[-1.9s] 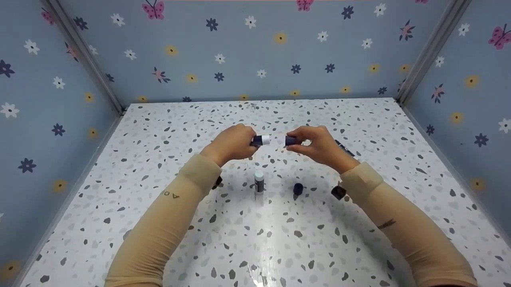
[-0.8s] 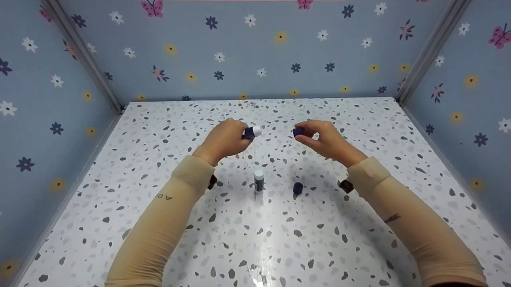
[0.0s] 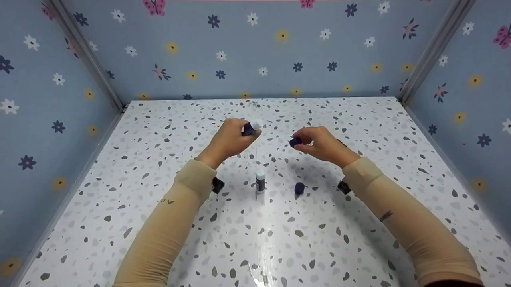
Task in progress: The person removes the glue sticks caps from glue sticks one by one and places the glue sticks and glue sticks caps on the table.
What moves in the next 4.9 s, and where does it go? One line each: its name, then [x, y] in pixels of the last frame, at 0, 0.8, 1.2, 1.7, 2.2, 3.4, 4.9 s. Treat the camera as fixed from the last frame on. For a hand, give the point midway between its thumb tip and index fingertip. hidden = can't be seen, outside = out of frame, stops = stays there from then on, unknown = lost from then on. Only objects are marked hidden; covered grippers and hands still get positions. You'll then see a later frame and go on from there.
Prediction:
glue stick with dark label: [251, 128] [249, 128] [248, 126] [248, 123] [249, 121] [256, 123] [258, 151]
dark purple glue stick cap: [295, 142] [295, 158] [296, 162] stops
left hand: [248, 133] [248, 133] [250, 131] [250, 125] [247, 124] [255, 123] [256, 151]
right hand: [288, 140] [288, 156] [289, 162] stops

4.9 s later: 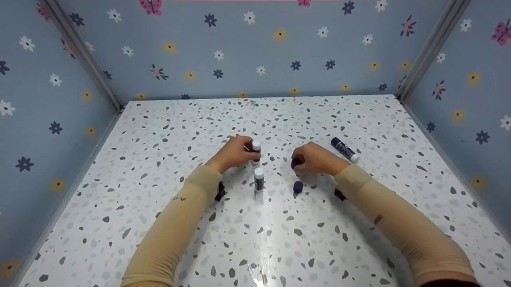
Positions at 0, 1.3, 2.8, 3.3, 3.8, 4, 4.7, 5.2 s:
left hand: [254, 150] [250, 150] [239, 139] [240, 134] [241, 132] [241, 131] [241, 128] [242, 126]
right hand: [289, 164] [293, 160] [313, 139] [324, 134] [329, 134] [331, 136] [333, 143] [329, 136]

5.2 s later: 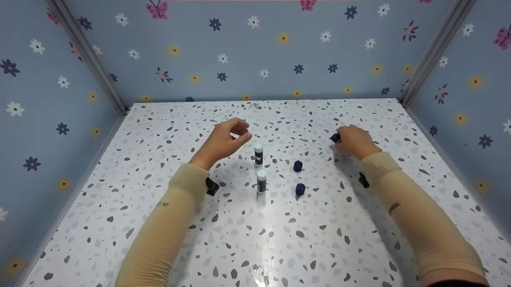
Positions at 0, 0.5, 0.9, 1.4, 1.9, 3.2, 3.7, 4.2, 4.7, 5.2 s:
glue stick with dark label: hidden hidden [331, 129] [320, 131] [311, 131] [291, 136] [281, 136] [278, 136] stops
dark purple glue stick cap: [335, 138] [332, 127] [323, 123] [318, 120] [313, 119] [304, 124] [298, 126] [294, 128] [292, 129] [289, 138]
left hand: [245, 128] [245, 125] [249, 124] [252, 122] [257, 122] [273, 128] [278, 134] [277, 135] [273, 136] [267, 137]
right hand: [331, 139] [328, 127] [318, 124] [311, 121] [305, 119] [294, 125] [287, 126] [284, 128] [284, 128] [281, 135]

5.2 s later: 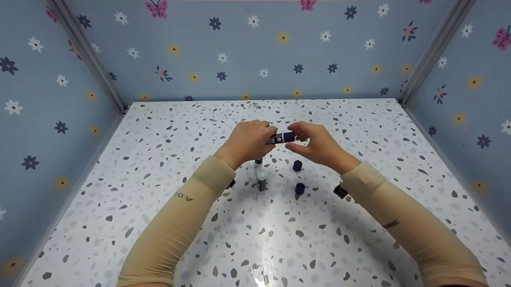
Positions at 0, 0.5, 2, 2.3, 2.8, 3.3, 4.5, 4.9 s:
left hand: [267, 137] [266, 138] [265, 140] [264, 142] [264, 143] [264, 144] [260, 145] [254, 144]
right hand: [281, 135] [280, 140] [276, 142] [275, 144] [273, 146] [274, 145] [277, 145] [284, 142]

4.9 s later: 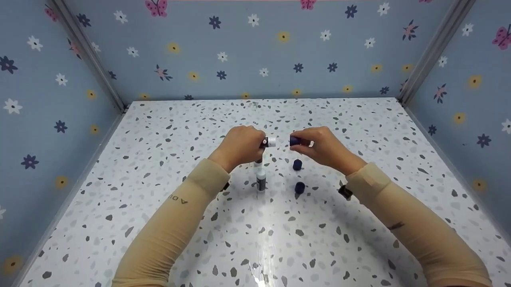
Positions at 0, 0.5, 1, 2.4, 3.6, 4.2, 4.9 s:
glue stick with dark label: [267, 143] [263, 139] [259, 132] [253, 117] [249, 111] stops
dark purple glue stick cap: [295, 141] [298, 138] [300, 129] [298, 129] [297, 143] [296, 145] [296, 147]
left hand: [253, 143] [250, 140] [248, 134] [249, 120] [248, 112] stops
right hand: [284, 141] [287, 138] [291, 126] [292, 127] [289, 142] [290, 145] [291, 148]

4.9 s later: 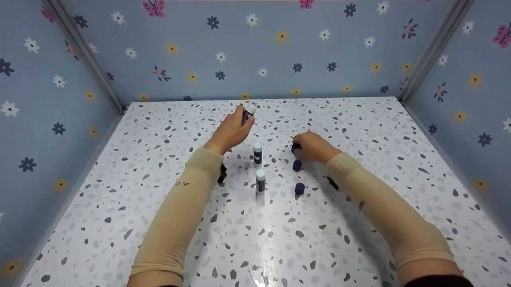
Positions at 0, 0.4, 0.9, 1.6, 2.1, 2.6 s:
glue stick with dark label: [248, 115] [248, 117] [248, 118] [253, 125] [256, 131] [256, 134]
left hand: [246, 113] [246, 117] [247, 118] [251, 123] [253, 129] [253, 133]

